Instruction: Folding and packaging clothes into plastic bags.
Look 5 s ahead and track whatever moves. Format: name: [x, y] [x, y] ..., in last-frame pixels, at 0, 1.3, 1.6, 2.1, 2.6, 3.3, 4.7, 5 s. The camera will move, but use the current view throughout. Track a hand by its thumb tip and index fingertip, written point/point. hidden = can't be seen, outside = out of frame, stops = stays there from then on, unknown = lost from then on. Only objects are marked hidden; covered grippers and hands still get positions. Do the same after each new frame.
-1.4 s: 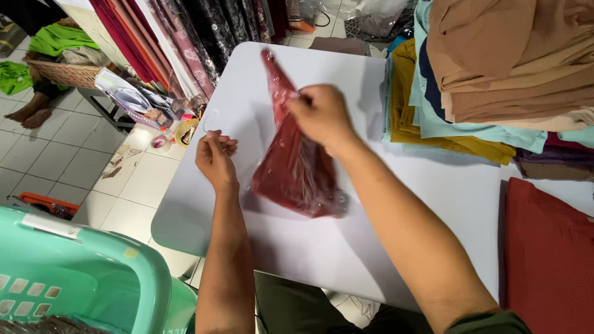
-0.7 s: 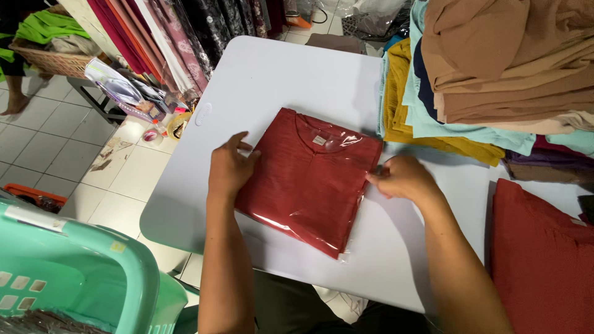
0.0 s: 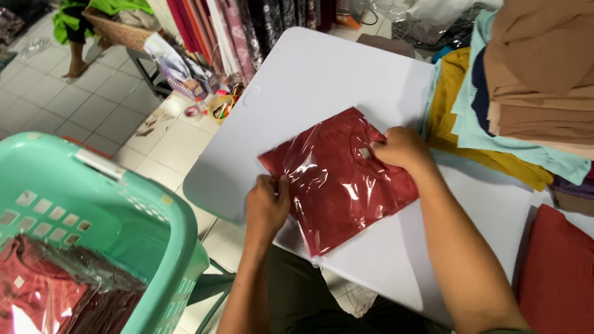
red shirt packed in clear plastic: [336, 178] outside outside outside [0, 285] hidden hidden hidden
left hand: [284, 178]/[274, 188] outside outside outside [194, 171]/[178, 143] [480, 242]/[490, 231] unknown
right hand: [372, 146]/[382, 147] [47, 281]/[31, 251] outside [23, 289]/[10, 263] [228, 173]/[228, 151] [504, 284]/[509, 267] outside outside

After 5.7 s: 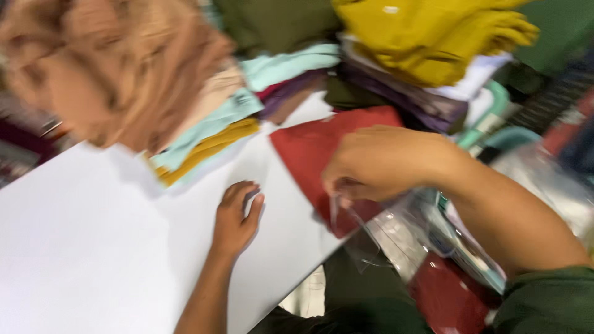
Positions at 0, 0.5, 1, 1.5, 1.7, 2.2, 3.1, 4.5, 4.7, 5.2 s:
folded red shirt: [336, 158] [336, 158] [336, 158] [336, 158] [336, 158] [353, 170] [339, 156] [230, 242] [238, 242] [246, 235]
clear plastic bag: [390, 227] [196, 284] [121, 296] [79, 294] [67, 287] [67, 285] [92, 257] [10, 280] stops
left hand: [259, 196]/[258, 189] [197, 240]/[171, 217] [78, 296]/[57, 285] [126, 280]/[94, 267] [157, 287]/[120, 253] [144, 279]/[135, 242] [200, 250]/[186, 233] [170, 255]/[154, 251] [179, 246]/[157, 243] [137, 233]/[133, 235]
right hand: [345, 194]/[345, 203] [172, 214]/[164, 208] [171, 272]/[160, 232] [166, 249]/[150, 223] [171, 245]/[146, 221] [315, 168]/[314, 151] [390, 174]/[360, 153] [266, 282]/[245, 277] [289, 316]/[252, 276] [241, 157]/[242, 146]

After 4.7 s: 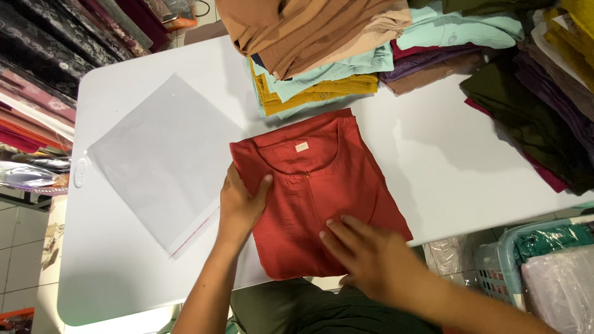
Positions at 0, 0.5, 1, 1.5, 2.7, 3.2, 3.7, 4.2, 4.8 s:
left hand: [268, 177]/[249, 165] [233, 148]/[229, 149] [249, 140]/[245, 137] [260, 153]/[237, 137] [266, 176]/[234, 153] [304, 164]/[285, 147] [293, 132]/[277, 126] [276, 132]/[261, 123] [276, 200]/[253, 215]
right hand: [340, 285]/[324, 235] [346, 115]/[352, 104] [341, 113]/[341, 109] [337, 123]/[345, 109] [327, 136]/[328, 121] [335, 120]/[332, 111] [336, 112]/[334, 107] [338, 119]/[349, 105] [343, 160]/[363, 156]

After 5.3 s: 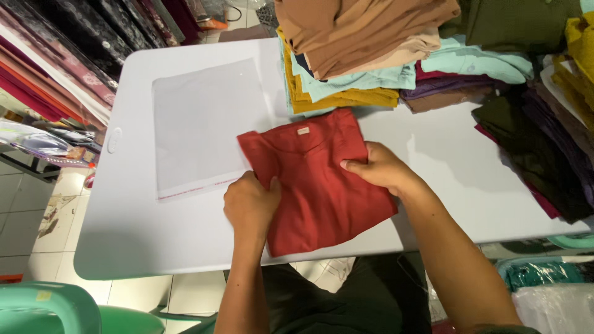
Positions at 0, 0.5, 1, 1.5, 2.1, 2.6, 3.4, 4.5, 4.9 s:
folded red shirt: [317, 184] [321, 176] [322, 171] [300, 174] [272, 140] [256, 147] [263, 160] [227, 143] [242, 120]
clear plastic bag: [210, 127] [210, 127] [210, 127] [167, 142] [151, 139] [177, 131] [148, 147] [174, 127] [201, 111]
left hand: [278, 183]/[259, 191] [317, 169]/[306, 164] [320, 157]/[326, 153] [206, 196]/[202, 182] [197, 165]/[195, 163] [210, 175]/[212, 163] [180, 158]/[184, 118] [230, 151]/[242, 94] [218, 176]/[195, 169]
right hand: [340, 165]/[341, 157] [326, 130]/[327, 150] [316, 187]/[330, 155] [308, 174]/[294, 144] [287, 149]/[270, 111] [282, 161]/[261, 135] [284, 166]/[252, 160] [247, 159]/[244, 145] [259, 149]/[259, 136]

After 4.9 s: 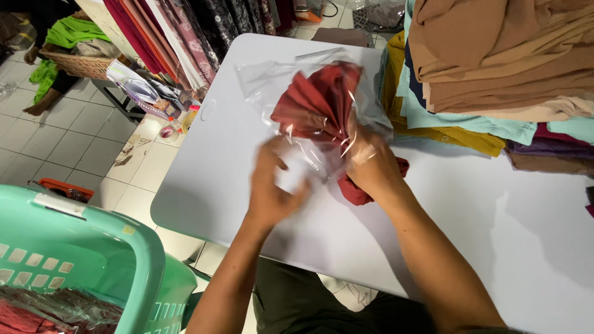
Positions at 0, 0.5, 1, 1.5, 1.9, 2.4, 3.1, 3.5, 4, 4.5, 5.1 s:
folded red shirt: [334, 125] [329, 141] [336, 138] [328, 135] [310, 159] stops
clear plastic bag: [311, 111] [310, 130] [314, 131] [309, 129] [298, 141] [303, 143] [301, 139] [296, 141] [295, 140] [305, 138] [305, 137]
left hand: [306, 178]/[289, 165] [287, 143]/[286, 143] [280, 160]/[282, 158] [272, 157]/[273, 150] [263, 153]/[267, 158] [264, 152]/[266, 156] [247, 154]/[259, 160] [241, 160]/[250, 162] [234, 154]/[244, 159] [250, 148]/[257, 153] [257, 151]/[251, 159]
right hand: [342, 158]/[345, 145] [333, 152]/[340, 122] [338, 143]/[348, 117] [333, 153]/[338, 109] [339, 166]/[331, 124] [301, 134]/[318, 108] [300, 151]/[289, 137] [261, 148]/[251, 133] [251, 160]/[239, 140] [295, 132]/[318, 99] [316, 173]/[329, 136]

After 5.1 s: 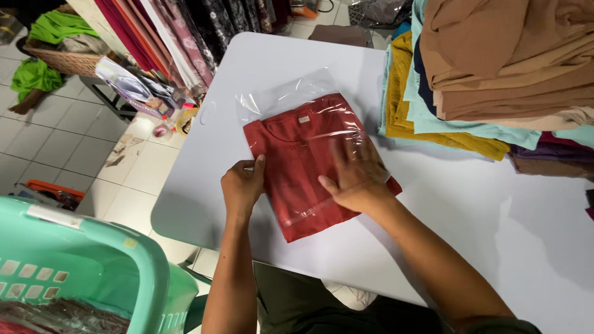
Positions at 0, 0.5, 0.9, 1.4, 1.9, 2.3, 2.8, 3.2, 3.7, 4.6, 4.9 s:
folded red shirt: [317, 165] [318, 165] [319, 168] [313, 165] [321, 153] [321, 166] [312, 141] [311, 138] [308, 128] [305, 111] [295, 109]
clear plastic bag: [311, 144] [311, 145] [314, 152] [304, 149] [316, 141] [316, 144] [306, 124] [304, 120] [301, 113] [299, 97] [292, 99]
left hand: [261, 159]/[255, 166] [266, 174]/[268, 181] [232, 182]/[233, 191] [222, 190]/[232, 196] [264, 158]/[265, 161] [281, 183]/[264, 165] [277, 189]/[261, 155] [267, 174]/[264, 165] [265, 170]/[257, 157] [272, 167]/[270, 166] [271, 175]/[273, 175]
right hand: [322, 181]/[335, 143] [332, 189]/[332, 159] [276, 171]/[284, 173] [273, 148]/[278, 147] [351, 103]/[347, 103] [354, 170]/[368, 141] [352, 160]/[357, 147] [283, 209]/[277, 162] [300, 184]/[279, 153] [305, 159]/[283, 138] [302, 148]/[272, 135]

